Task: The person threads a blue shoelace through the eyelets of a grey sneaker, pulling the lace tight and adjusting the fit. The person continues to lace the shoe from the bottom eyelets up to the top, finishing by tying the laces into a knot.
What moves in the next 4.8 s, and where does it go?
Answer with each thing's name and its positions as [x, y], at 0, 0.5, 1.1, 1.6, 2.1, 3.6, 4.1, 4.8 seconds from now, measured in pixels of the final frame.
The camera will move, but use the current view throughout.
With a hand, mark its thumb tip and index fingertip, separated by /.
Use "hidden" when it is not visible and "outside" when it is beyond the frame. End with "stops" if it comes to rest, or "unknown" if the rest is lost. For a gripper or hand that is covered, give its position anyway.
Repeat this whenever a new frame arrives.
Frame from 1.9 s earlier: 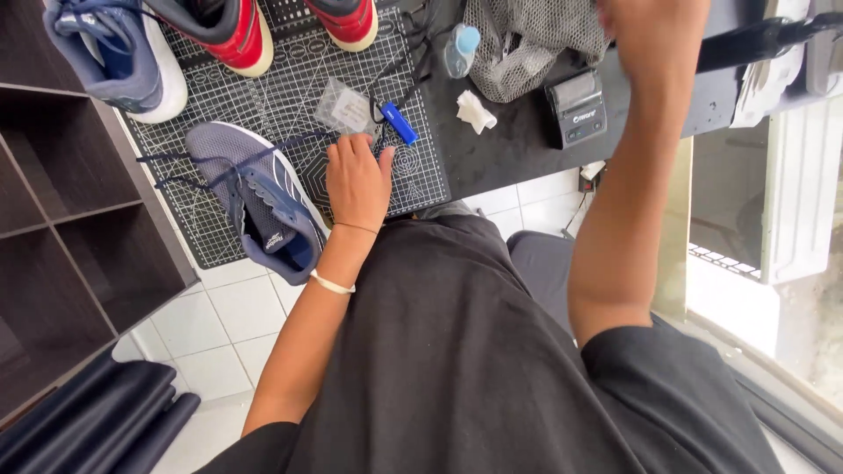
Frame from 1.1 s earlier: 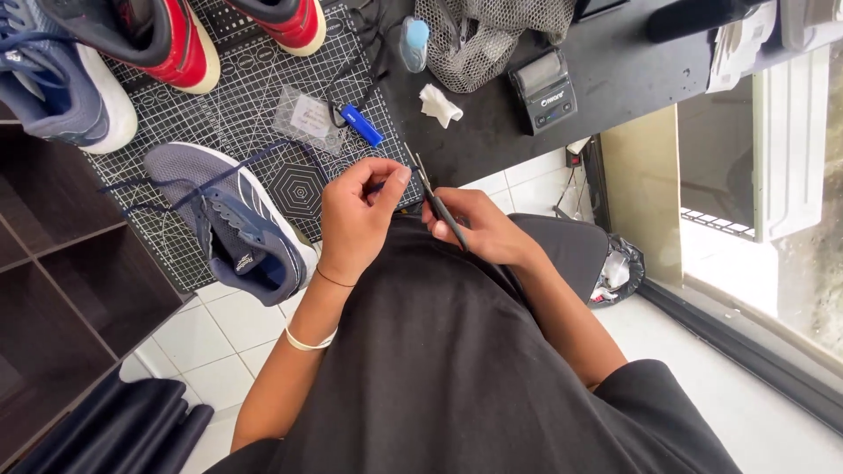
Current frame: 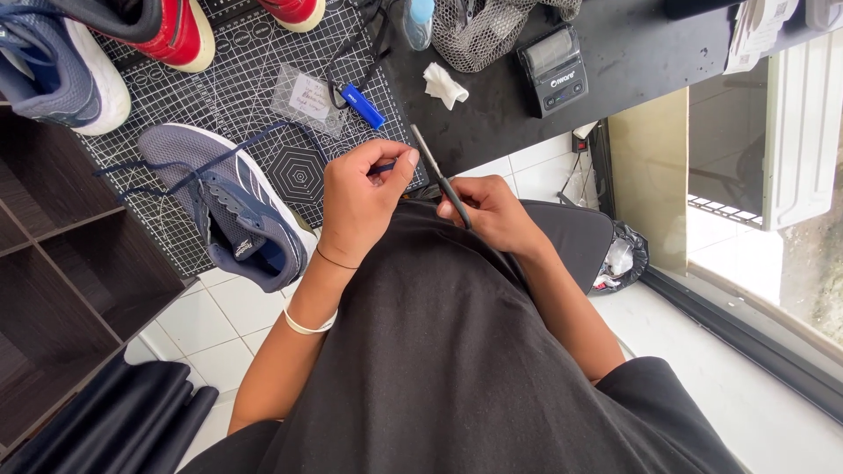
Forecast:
red and black handled scissors: [439, 178] [532, 49] outside stops
blue lighter: [362, 107] [362, 107] [362, 107] [348, 99] [417, 156] [434, 179] [423, 115] [415, 110]
dark blue shoelace: [241, 145] [252, 154] [234, 146] [202, 165] [221, 163] [250, 166] [241, 165] [234, 159]
left hand: [412, 148]/[413, 152] [386, 154]/[396, 146] [318, 178]/[320, 176] [305, 194]/[309, 188] [358, 182]/[359, 171] [407, 184]/[407, 178] [386, 181]/[394, 180] [389, 191]/[403, 190]
right hand: [436, 203]/[450, 218] [480, 94]/[512, 69] [502, 22]/[499, 28] [356, 121]/[353, 91] [408, 166]/[392, 160] [442, 171]/[431, 206] [421, 127]/[423, 112] [521, 126]/[505, 73]

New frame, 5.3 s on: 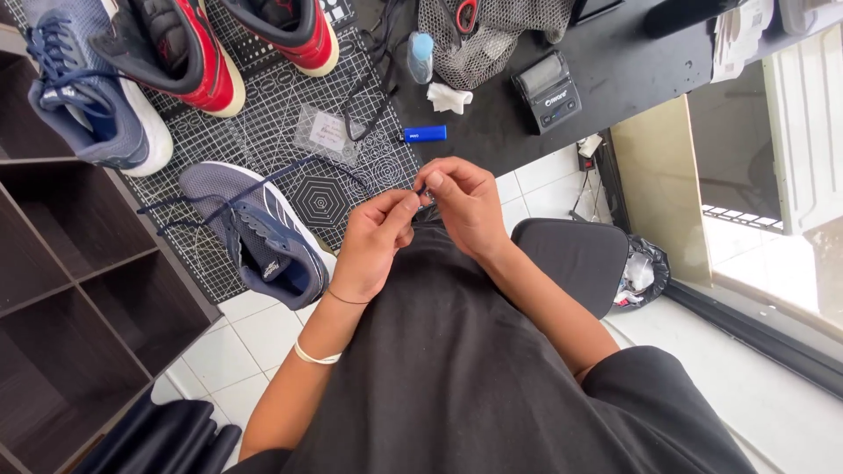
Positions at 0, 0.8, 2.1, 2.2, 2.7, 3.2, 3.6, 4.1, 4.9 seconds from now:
grey-blue mesh sneaker: [257, 233] [257, 233] [257, 233] [257, 233] [257, 232] [272, 221] [271, 221] [267, 219] [231, 236]
dark blue shoelace: [270, 179] [263, 177] [182, 240] [178, 244] [183, 232] [178, 233] [187, 229] [186, 223] [116, 252]
left hand: [416, 200]/[431, 197] [404, 212]/[417, 207] [147, 295]/[154, 286] [146, 280]/[149, 281] [177, 240]/[184, 242] [166, 244]/[173, 234] [159, 247]/[165, 241] [167, 243]/[177, 239] [172, 278]/[166, 258]
right hand: [431, 176]/[422, 173] [477, 140]/[459, 128] [323, 155]/[310, 145] [284, 188]/[270, 172] [203, 251]/[201, 259] [231, 251]/[217, 245] [220, 247]/[206, 243] [209, 243]/[199, 239] [171, 274]/[163, 270]

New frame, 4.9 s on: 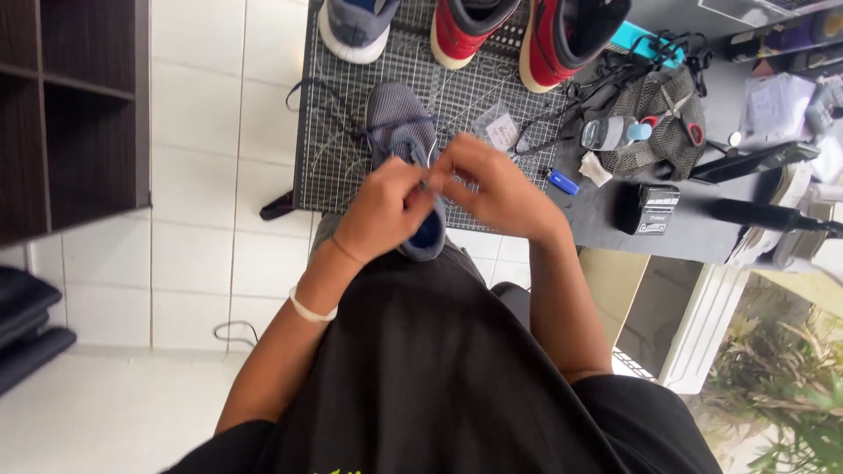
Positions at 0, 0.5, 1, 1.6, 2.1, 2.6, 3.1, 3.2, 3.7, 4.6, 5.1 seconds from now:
left hand: [430, 180]/[436, 160] [406, 157]/[407, 154] [403, 154]/[403, 148] [408, 154]/[405, 150] [416, 155]/[412, 153] stops
right hand: [439, 178]/[435, 171] [430, 132]/[427, 128] [419, 135]/[412, 134] [418, 141]/[415, 143] [427, 144]/[421, 143] [430, 146]/[427, 142] [421, 144]/[428, 145] [420, 144]/[426, 146] [424, 143]/[423, 142] stops

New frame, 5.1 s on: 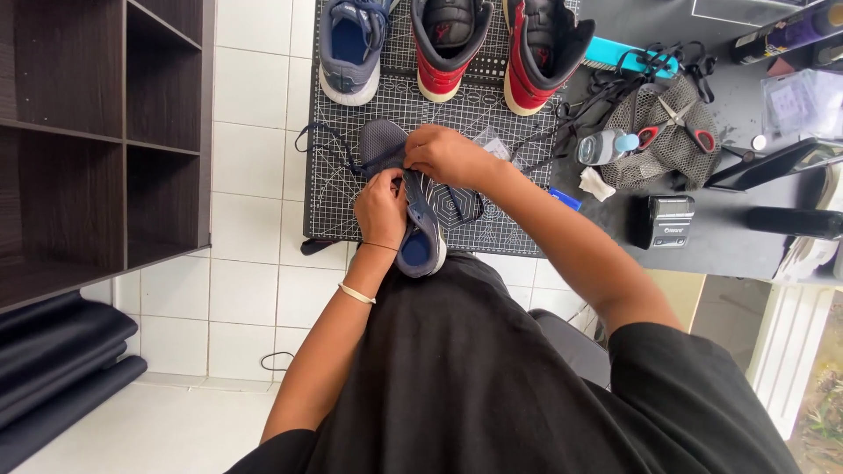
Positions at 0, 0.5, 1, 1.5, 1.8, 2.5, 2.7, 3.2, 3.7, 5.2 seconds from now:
dark blue shoelace: [393, 157] [391, 156] [389, 156] [387, 155] [373, 155] [380, 151] [383, 152] [409, 157] hidden [430, 217]
left hand: [404, 183]/[401, 175] [401, 186]/[400, 176] [402, 181]/[400, 178] [389, 191]/[386, 197] [351, 180]/[368, 187] [375, 167]/[372, 159] [382, 169]/[378, 164] [395, 125]/[393, 116] [372, 129]/[368, 147] [384, 189]/[376, 190]
right hand: [409, 166]/[410, 167] [408, 165]/[415, 167] [410, 168]/[414, 169] [405, 192]/[399, 156] [382, 184]/[376, 175] [380, 172]/[377, 165] [381, 177]/[378, 171] [389, 207]/[385, 203] unknown

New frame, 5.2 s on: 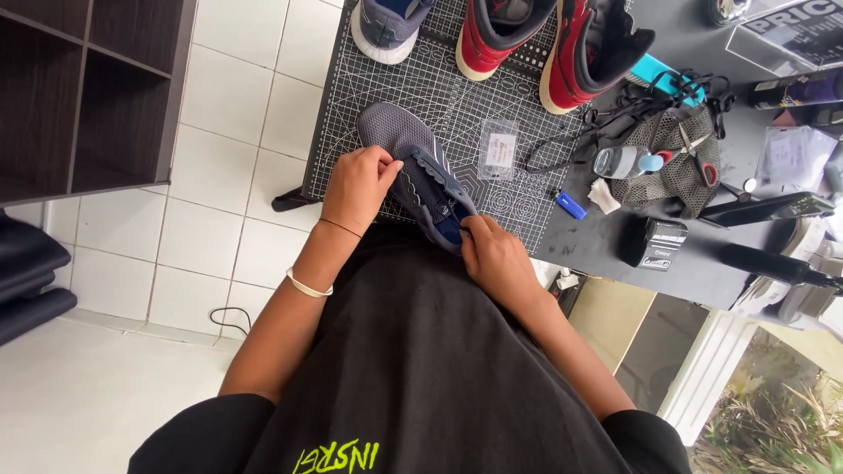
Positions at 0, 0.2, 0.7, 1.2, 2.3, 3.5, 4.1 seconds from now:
grey-blue mesh sneaker: [419, 176] [419, 177] [428, 177] [430, 178] [443, 180] stops
dark blue shoelace: [445, 205] [448, 208] [459, 216] [461, 219] [471, 226] [469, 223] [476, 221]
left hand: [399, 166]/[390, 165] [399, 163]/[396, 170] [402, 161]/[400, 151] [425, 154]/[423, 154] [439, 141]/[434, 147] [445, 134]/[431, 146] [385, 180]/[382, 183]
right hand: [467, 237]/[465, 232] [468, 231]/[468, 229] [473, 249]/[476, 246] [469, 241]/[474, 252] [480, 249]/[479, 255] [483, 249]/[486, 257] [487, 250]/[497, 227]

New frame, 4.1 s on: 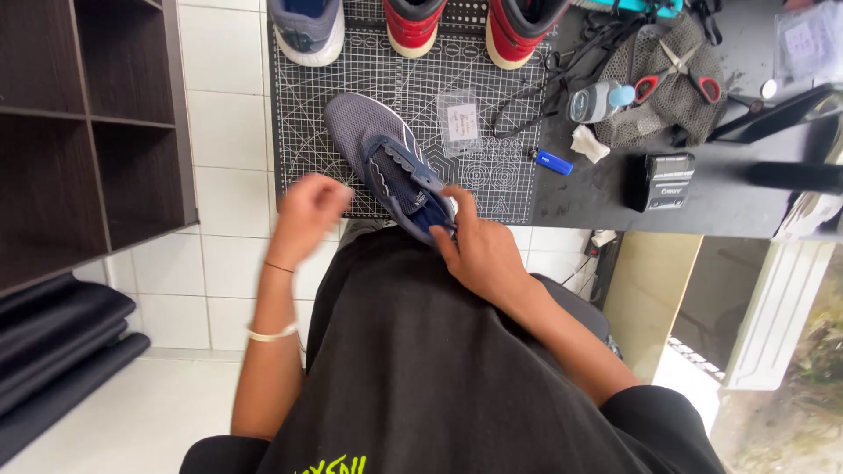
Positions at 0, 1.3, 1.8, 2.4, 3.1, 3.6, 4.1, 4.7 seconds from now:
grey-blue mesh sneaker: [391, 169] [371, 182] [382, 176] [385, 170] [386, 175] [365, 168] [362, 171] [373, 168]
dark blue shoelace: [424, 204] [395, 236] [449, 219] [462, 198] [444, 202] [361, 186] [358, 180] [363, 162]
left hand: [332, 182]/[333, 185] [333, 174]/[342, 184] [355, 172]/[349, 177] [351, 172]/[349, 162] [368, 187]/[358, 178] [350, 195]/[350, 178] [345, 179]/[338, 169] [355, 160]/[353, 161]
right hand: [442, 232]/[448, 205] [449, 260]/[459, 275] [493, 250]/[488, 241] [562, 188]/[557, 189] [462, 218]/[467, 178] [381, 181]/[394, 193] [384, 176]/[390, 181] [386, 175]/[383, 174]

